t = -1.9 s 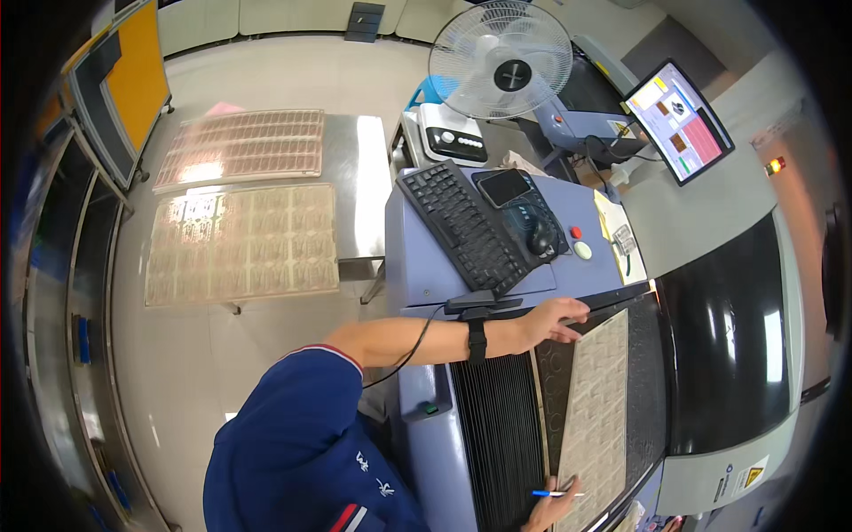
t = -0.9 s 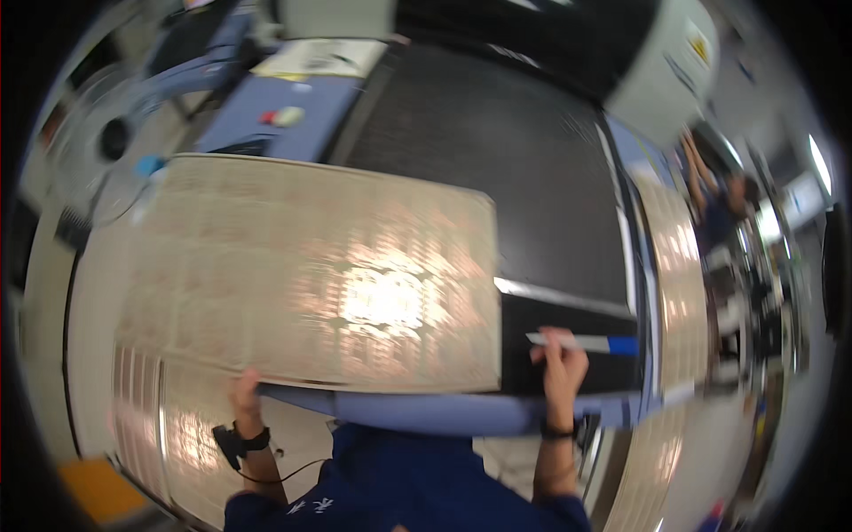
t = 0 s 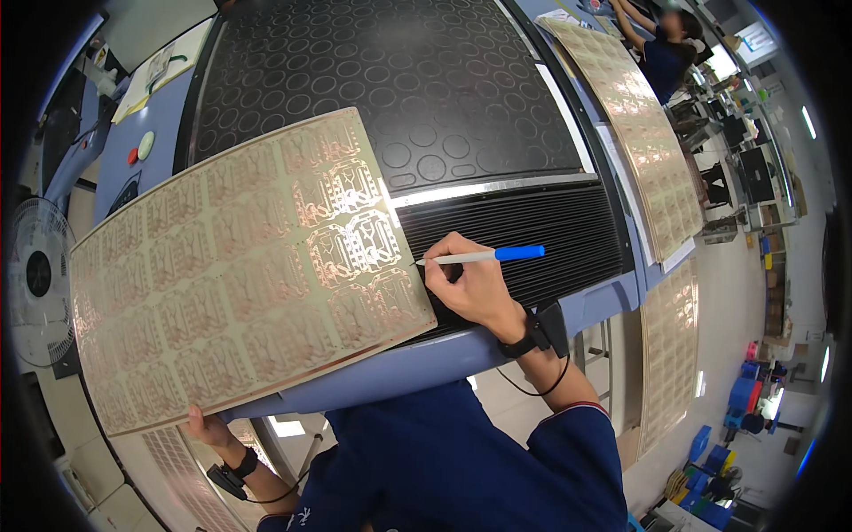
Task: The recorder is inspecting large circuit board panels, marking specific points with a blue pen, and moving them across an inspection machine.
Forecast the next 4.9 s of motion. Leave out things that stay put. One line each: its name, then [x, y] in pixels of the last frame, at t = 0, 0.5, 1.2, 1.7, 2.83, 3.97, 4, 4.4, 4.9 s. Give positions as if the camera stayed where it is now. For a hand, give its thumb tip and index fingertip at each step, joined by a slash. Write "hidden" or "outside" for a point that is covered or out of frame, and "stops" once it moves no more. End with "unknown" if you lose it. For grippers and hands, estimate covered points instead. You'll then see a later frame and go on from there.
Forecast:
large beige copper circuit board panel: [240, 269] [219, 280] [211, 502] [247, 468] [230, 483] stops
white pen with blue cap: [481, 255] [546, 266] [534, 295] [540, 296] [638, 361] [647, 498] [648, 500] [615, 478] [509, 401]
large beige copper circuit board panel: [670, 352] [670, 352] hidden hidden [671, 351] [727, 380] [738, 377] [769, 284] [717, 236]
left hand: [193, 408]/[190, 387] [187, 417]/[164, 394] outside [296, 487]/[298, 480] [222, 423]/[213, 418] [164, 337]/[161, 337] [162, 336]/[160, 336] [172, 351]/[169, 353] [173, 343]/[168, 346]
right hand: [430, 264]/[432, 261] [496, 258]/[498, 257] [495, 284]/[489, 284] [503, 284]/[496, 282] [631, 352]/[654, 353] [682, 462]/[682, 456] [685, 466]/[685, 459] [669, 401]/[685, 380] [475, 351]/[468, 330]

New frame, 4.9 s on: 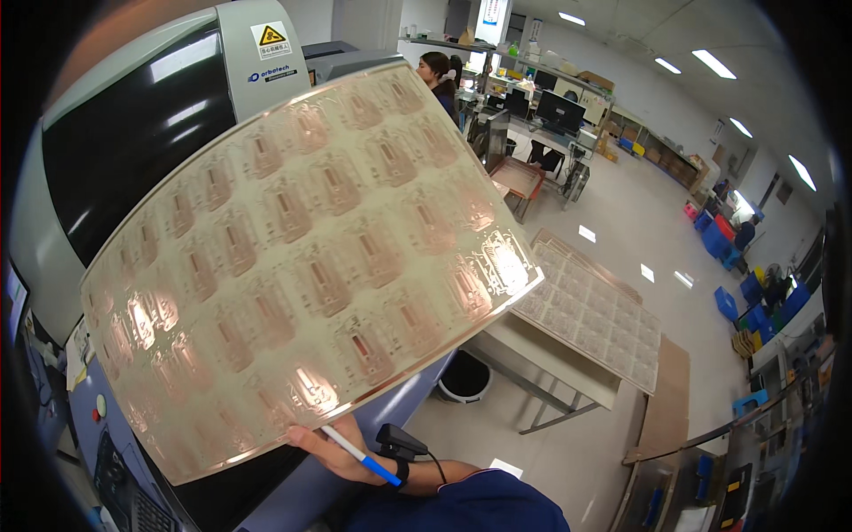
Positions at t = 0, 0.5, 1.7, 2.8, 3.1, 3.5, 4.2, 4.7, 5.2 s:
white pen with blue cap: [359, 456] [325, 392] [261, 418] [316, 336] [313, 337] [302, 337] [184, 413] [176, 392] [158, 401]
large beige copper circuit board panel: [300, 266] [182, 301] [134, 385] [134, 383] [140, 380] [157, 370] [88, 448] [88, 448] hidden
left hand: outside outside outside [189, 473]/[172, 462] [189, 473]/[173, 464] outside [188, 420]/[204, 434] [186, 395]/[203, 401] [173, 407]/[192, 416]
right hand: [294, 432]/[287, 423] [263, 380]/[257, 360] [248, 427]/[233, 386] [299, 338]/[303, 315] [297, 339]/[301, 313] [289, 338]/[287, 311] [194, 407]/[175, 379] outside outside

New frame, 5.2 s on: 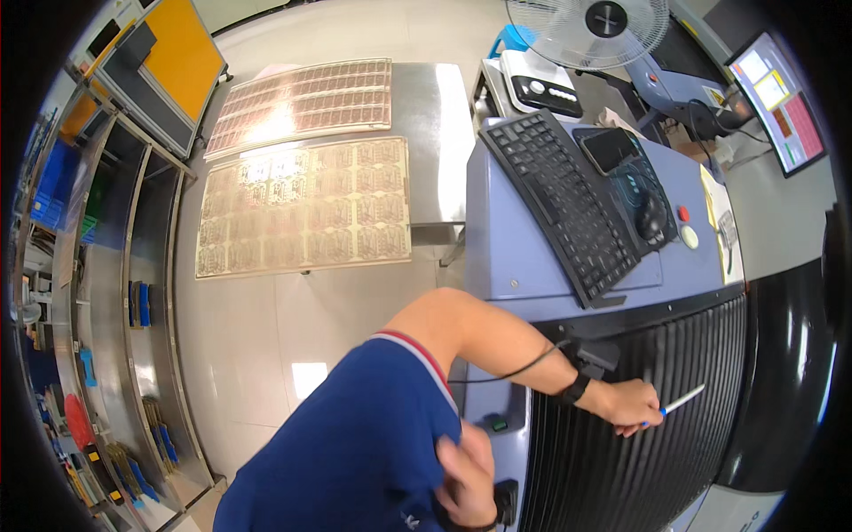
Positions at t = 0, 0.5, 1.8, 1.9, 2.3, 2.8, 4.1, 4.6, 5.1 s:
right hand: [449, 443]/[412, 433] [495, 477]/[421, 467] [433, 489]/[379, 476] [434, 493]/[380, 475] [432, 499]/[372, 474] [452, 499]/[380, 470] [383, 494]/[378, 497] [411, 491]/[393, 502] [415, 485]/[392, 503]

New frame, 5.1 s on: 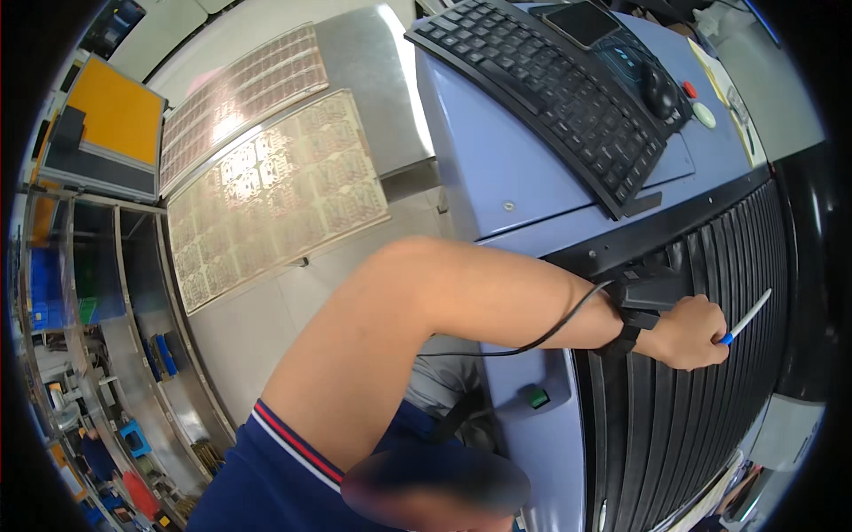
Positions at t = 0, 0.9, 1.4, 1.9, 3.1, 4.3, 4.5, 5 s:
white pen with blue cap: [744, 321] [749, 321] [754, 334] [748, 323] [745, 325] hidden hidden [713, 487]
large beige copper circuit board panel: hidden hidden hidden hidden hidden [727, 339] [736, 351] [799, 356]
left hand: [719, 356]/[701, 362] [721, 352]/[703, 362] [723, 357]/[707, 365] [721, 355]/[703, 360] [722, 354]/[698, 361] [704, 332]/[700, 310] [686, 312]/[691, 290] [734, 270]/[735, 262]
right hand: [443, 507]/[423, 525] [465, 520]/[429, 531] [488, 526]/outside [476, 503]/[424, 500] [415, 451]/[377, 453] [704, 447]/[712, 445] [690, 436]/[702, 429] [732, 473]/[734, 469]

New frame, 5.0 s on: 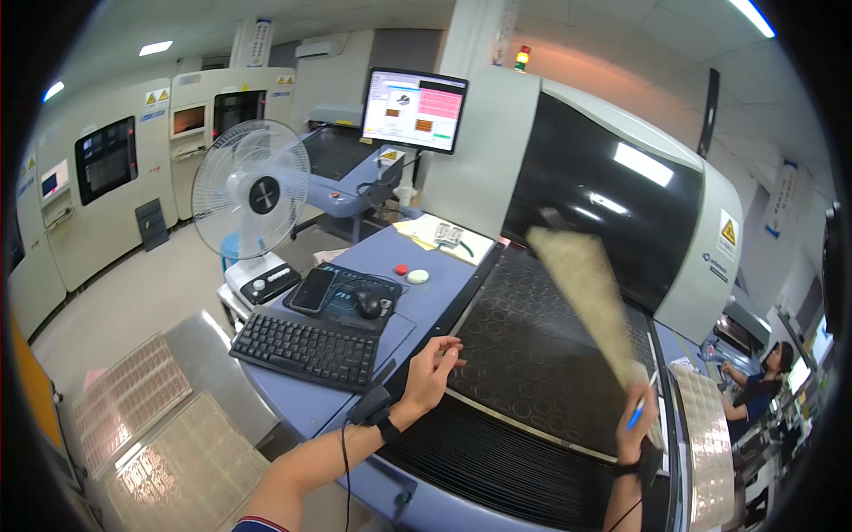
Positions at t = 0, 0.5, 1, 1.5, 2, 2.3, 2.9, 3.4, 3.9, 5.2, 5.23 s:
white pen with blue cap: [639, 407] [696, 387] [595, 449] [579, 456] [573, 454] [566, 453] [555, 435] [545, 450] [537, 454] [528, 456] [526, 456]
large beige copper circuit board panel: [590, 299] [630, 340] [559, 375] [559, 381] [560, 383] [564, 385] [583, 366] [583, 366] hidden hidden hidden
left hand: [452, 349]/[457, 343] [464, 367]/[459, 361] [462, 392]/[463, 365] [453, 402]/[444, 375] [392, 373]/[379, 349] [282, 367]/[272, 354] outside outside [541, 531]/outside outside outside
right hand: [637, 386]/[638, 383] [675, 365]/[680, 359] [583, 431]/[570, 430] [561, 452]/[580, 437] [557, 452]/[574, 436] [552, 453]/[569, 435] [539, 437]/[555, 415] [528, 446]/[536, 432] [519, 450]/[525, 436] [512, 452]/[518, 437] [511, 453]/[517, 439]

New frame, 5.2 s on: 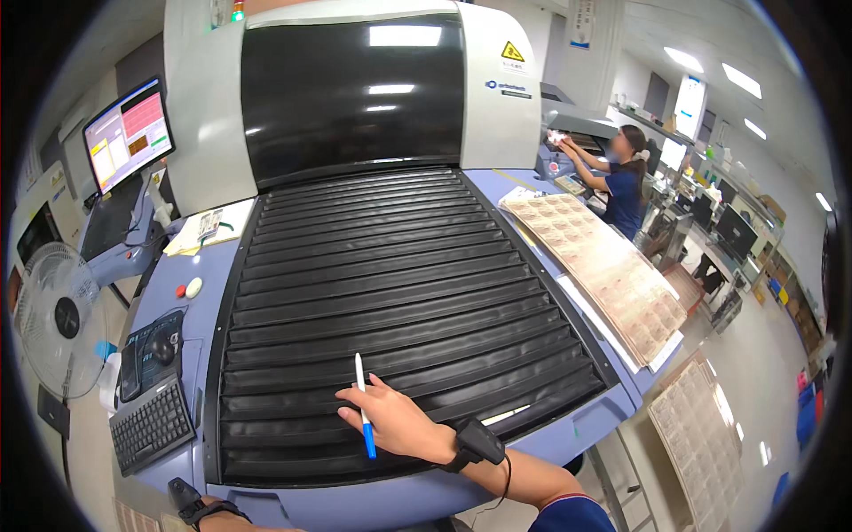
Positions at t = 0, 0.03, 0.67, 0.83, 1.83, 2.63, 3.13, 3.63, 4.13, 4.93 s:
white pen with blue cap: [365, 406] [363, 407] [361, 407] [346, 408] [359, 407] [361, 407] [361, 407] [362, 406] [375, 402] [378, 402]

